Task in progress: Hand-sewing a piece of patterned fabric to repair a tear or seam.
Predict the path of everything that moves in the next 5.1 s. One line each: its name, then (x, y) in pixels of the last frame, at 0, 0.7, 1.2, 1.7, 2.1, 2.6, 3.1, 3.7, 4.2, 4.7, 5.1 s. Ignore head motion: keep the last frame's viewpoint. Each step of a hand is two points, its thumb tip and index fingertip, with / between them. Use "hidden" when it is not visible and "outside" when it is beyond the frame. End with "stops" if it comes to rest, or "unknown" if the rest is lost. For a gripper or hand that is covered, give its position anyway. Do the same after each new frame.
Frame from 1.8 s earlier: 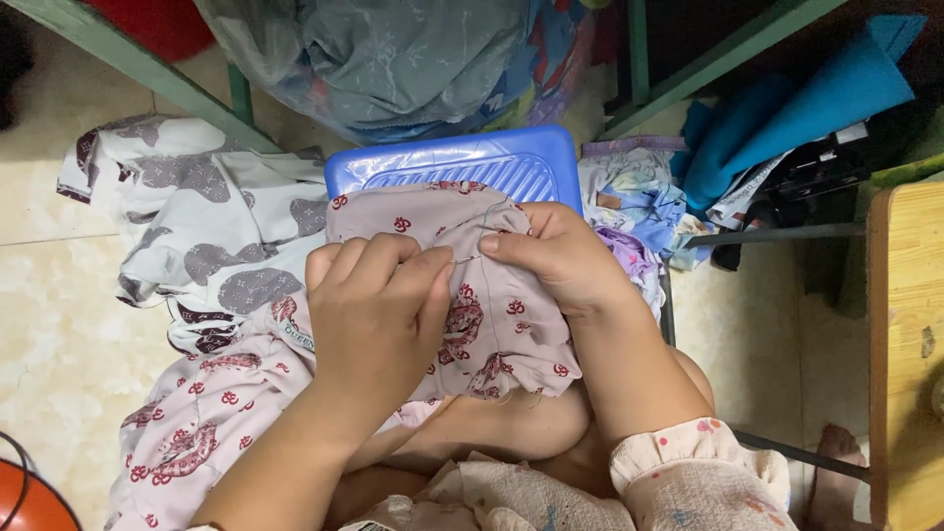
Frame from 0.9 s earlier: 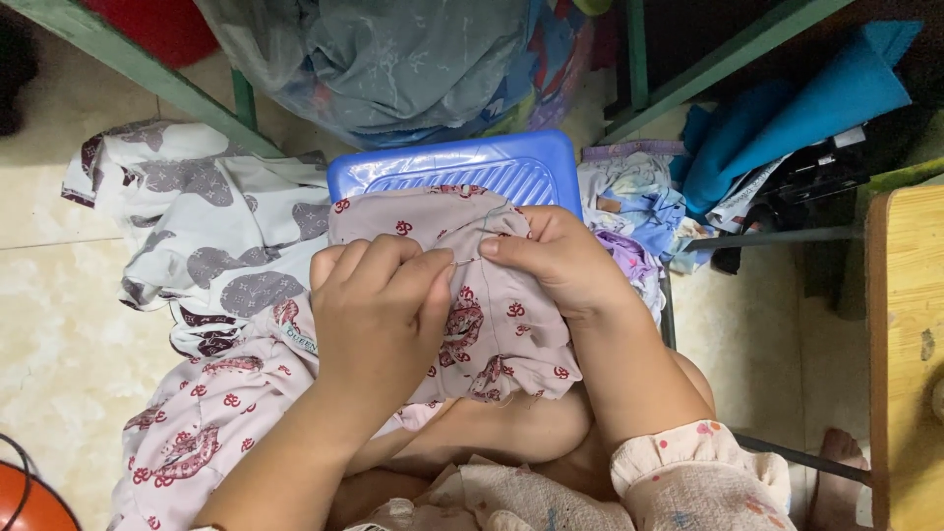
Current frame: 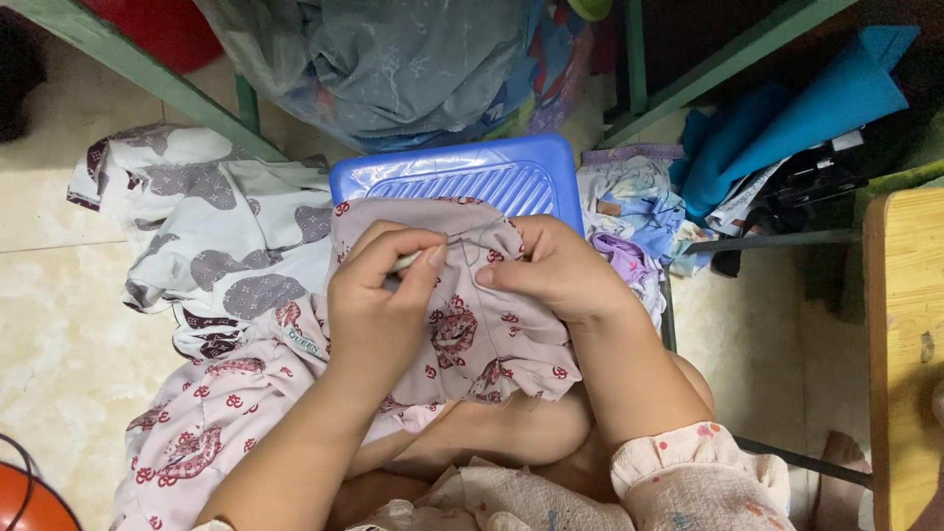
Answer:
white-handled seam ripper: (417, 257) (460, 273) (458, 271) (459, 271) (457, 267) (456, 267) (434, 273) (449, 276) (445, 280) (350, 225) (444, 257)
left hand: (434, 247)/(449, 241) (459, 274)/(463, 271) (453, 268)/(458, 266) (457, 269)/(462, 267) (452, 267)/(457, 264) (450, 266)/(458, 265) (453, 268)/(461, 261) (484, 272)/(460, 242) (465, 251)/(466, 262) (390, 220)/(385, 214) (429, 254)/(463, 238)
right hand: (483, 277)/(487, 269) (493, 256)/(495, 258) (495, 252)/(497, 254) (491, 252)/(495, 255) (493, 253)/(495, 255) (493, 254)/(495, 254) (493, 255)/(495, 255) (492, 250)/(493, 257) (475, 281)/(481, 265) (485, 272)/(487, 261) (488, 266)/(488, 258)

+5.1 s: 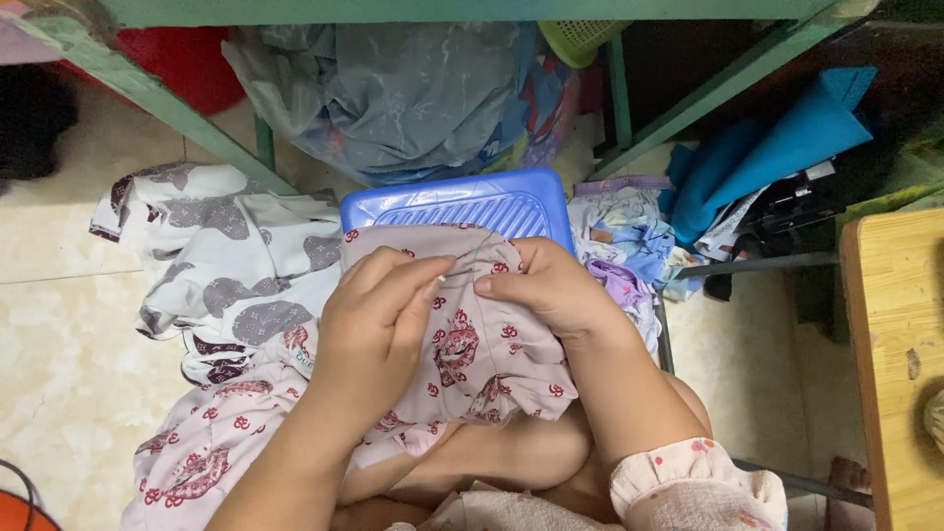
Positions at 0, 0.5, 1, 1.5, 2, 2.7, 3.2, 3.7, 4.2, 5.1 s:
left hand: (425, 276)/(456, 260) (434, 283)/(458, 275) (433, 287)/(453, 279) (430, 288)/(453, 278) (431, 293)/(454, 281) (443, 288)/(462, 282) (445, 292)/(459, 284) (445, 284)/(461, 280) (450, 296)/(465, 288) (443, 286)/(459, 283)
right hand: (483, 289)/(483, 281) (489, 282)/(486, 269) (493, 274)/(491, 270) (493, 273)/(492, 269) (493, 274)/(494, 269) (495, 274)/(494, 268) (495, 267)/(492, 265) (492, 270)/(491, 269) (490, 273)/(491, 272) (491, 286)/(492, 274)

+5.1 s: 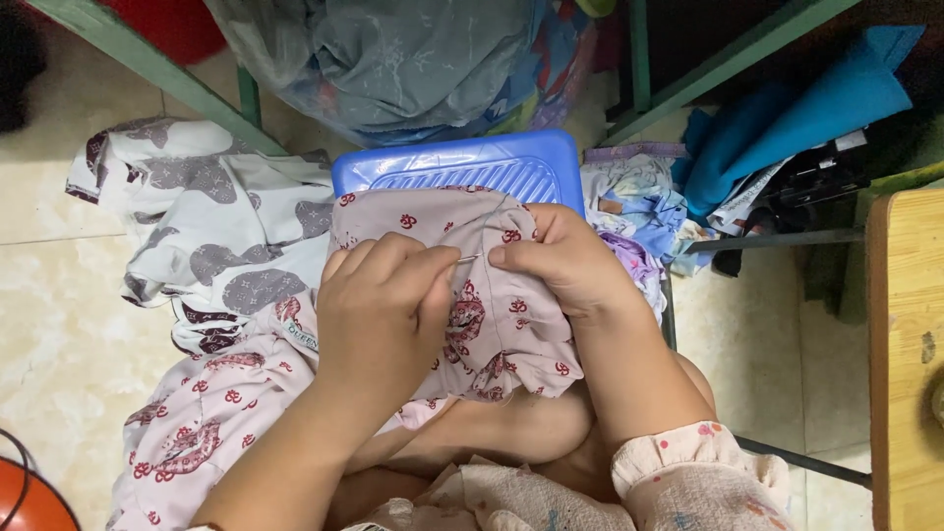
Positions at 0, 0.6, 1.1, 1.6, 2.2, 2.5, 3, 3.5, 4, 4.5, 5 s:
white-handled seam ripper: (460, 260) (458, 261) (433, 268) (443, 266) (456, 264) (458, 261) (457, 261) (405, 260) (457, 260) (460, 261) (428, 268)
left hand: (447, 260)/(463, 257) (445, 263)/(459, 257) (447, 266)/(464, 263) (408, 234)/(417, 214) (445, 262)/(462, 258) (444, 260)/(461, 257) (445, 259)/(465, 259) (436, 257)/(455, 240) (449, 258)/(463, 257) (448, 261)/(464, 260) (454, 269)/(470, 259)

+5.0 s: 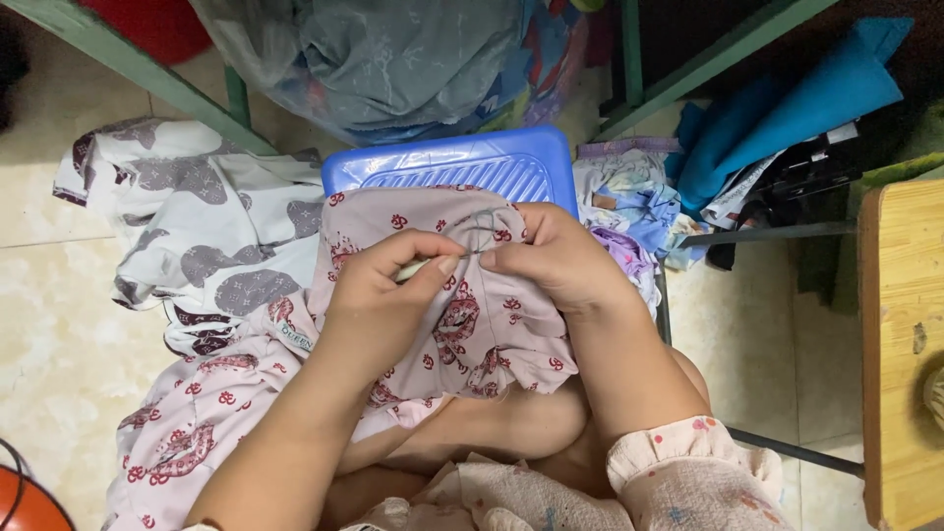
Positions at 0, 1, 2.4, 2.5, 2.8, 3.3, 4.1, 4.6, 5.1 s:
white-handled seam ripper: (422, 267) hidden (454, 268) (455, 268) (425, 268) (420, 265) (421, 272) (438, 270) (458, 268)
left hand: (449, 267)/(465, 257) (339, 209)/(350, 189) (445, 268)/(458, 267) (444, 264)/(460, 266) (446, 271)/(461, 266) (431, 267)/(449, 259) (442, 273)/(460, 268) (426, 257)/(439, 245) (451, 268)/(462, 263)

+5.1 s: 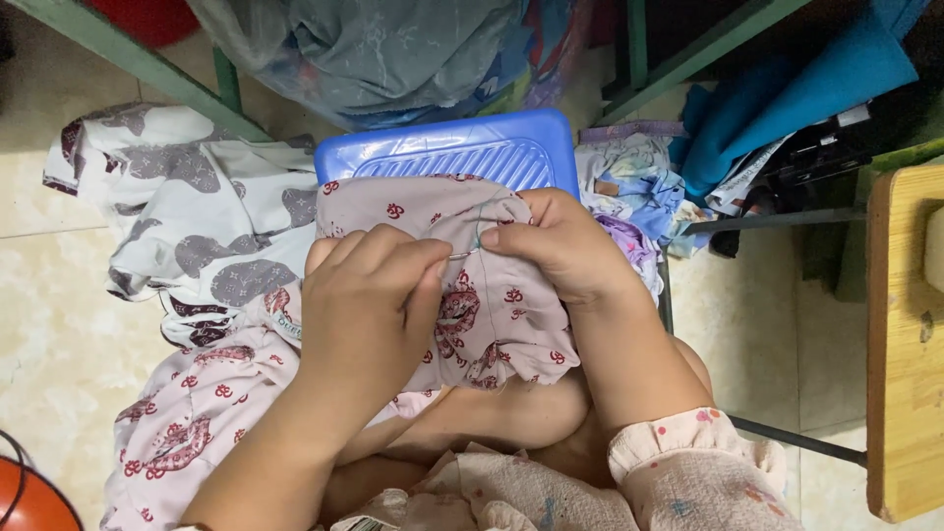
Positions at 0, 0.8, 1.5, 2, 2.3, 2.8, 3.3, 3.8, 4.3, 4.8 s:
pink garment with red print: (454, 310) (451, 311) (442, 310) (441, 314) (433, 303) (429, 310) (428, 321) (441, 308) (431, 308) (440, 313)
white-handled seam ripper: (451, 258) (430, 261) (392, 245) (381, 240) (357, 202) hidden hidden hidden hidden (384, 236)
left hand: (445, 258)/(456, 253) (442, 257)/(460, 255) (428, 240)/(439, 219) (422, 229)/(431, 233) (411, 182)/(413, 191) outside outside outside outside (425, 241)/(410, 203)
right hand: (489, 244)/(496, 240) (487, 240)/(494, 241) (485, 259)/(492, 250) (477, 264)/(484, 258) (466, 255)/(473, 244) (448, 258)/(459, 247) (453, 264)/(461, 258) (471, 253)/(478, 247) stops

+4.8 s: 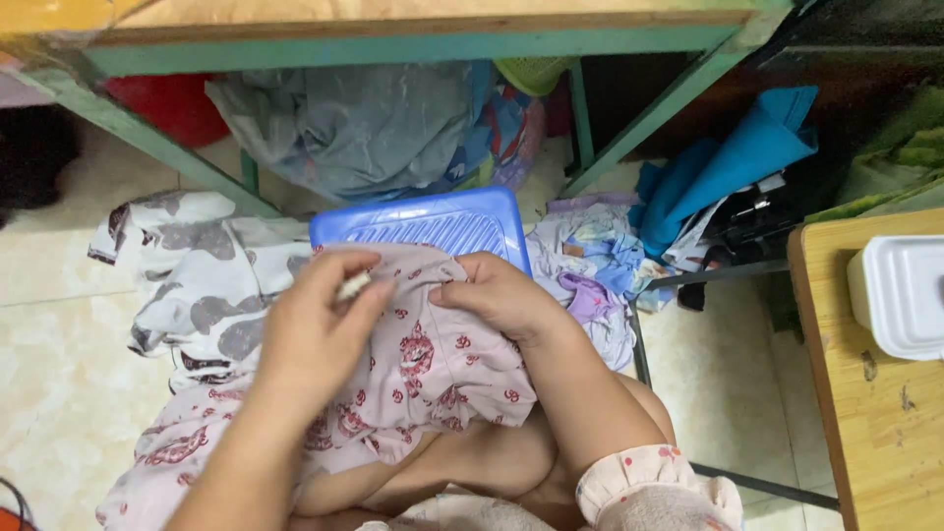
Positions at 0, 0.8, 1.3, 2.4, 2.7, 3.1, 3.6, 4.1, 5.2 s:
pink garment with red print: (404, 355) (411, 356) (415, 357) (424, 377) (410, 368) (404, 361) stops
white-handled seam ripper: (352, 286) (402, 314) (404, 312) (409, 331) (380, 321) (349, 311) (402, 318) stops
left hand: (386, 290)/(377, 260) (393, 315)/(401, 301) (397, 313)/(404, 299) (418, 310)/(416, 314) (404, 306)/(408, 319) (378, 304)/(365, 298) (396, 318)/(391, 305) (397, 319)/(395, 307) (399, 319)/(398, 312)
right hand: (438, 300)/(438, 300) (439, 289)/(439, 289) (442, 290)/(440, 290) (437, 290)/(439, 296) (428, 326)/(434, 318) (444, 312)/(446, 309) stops

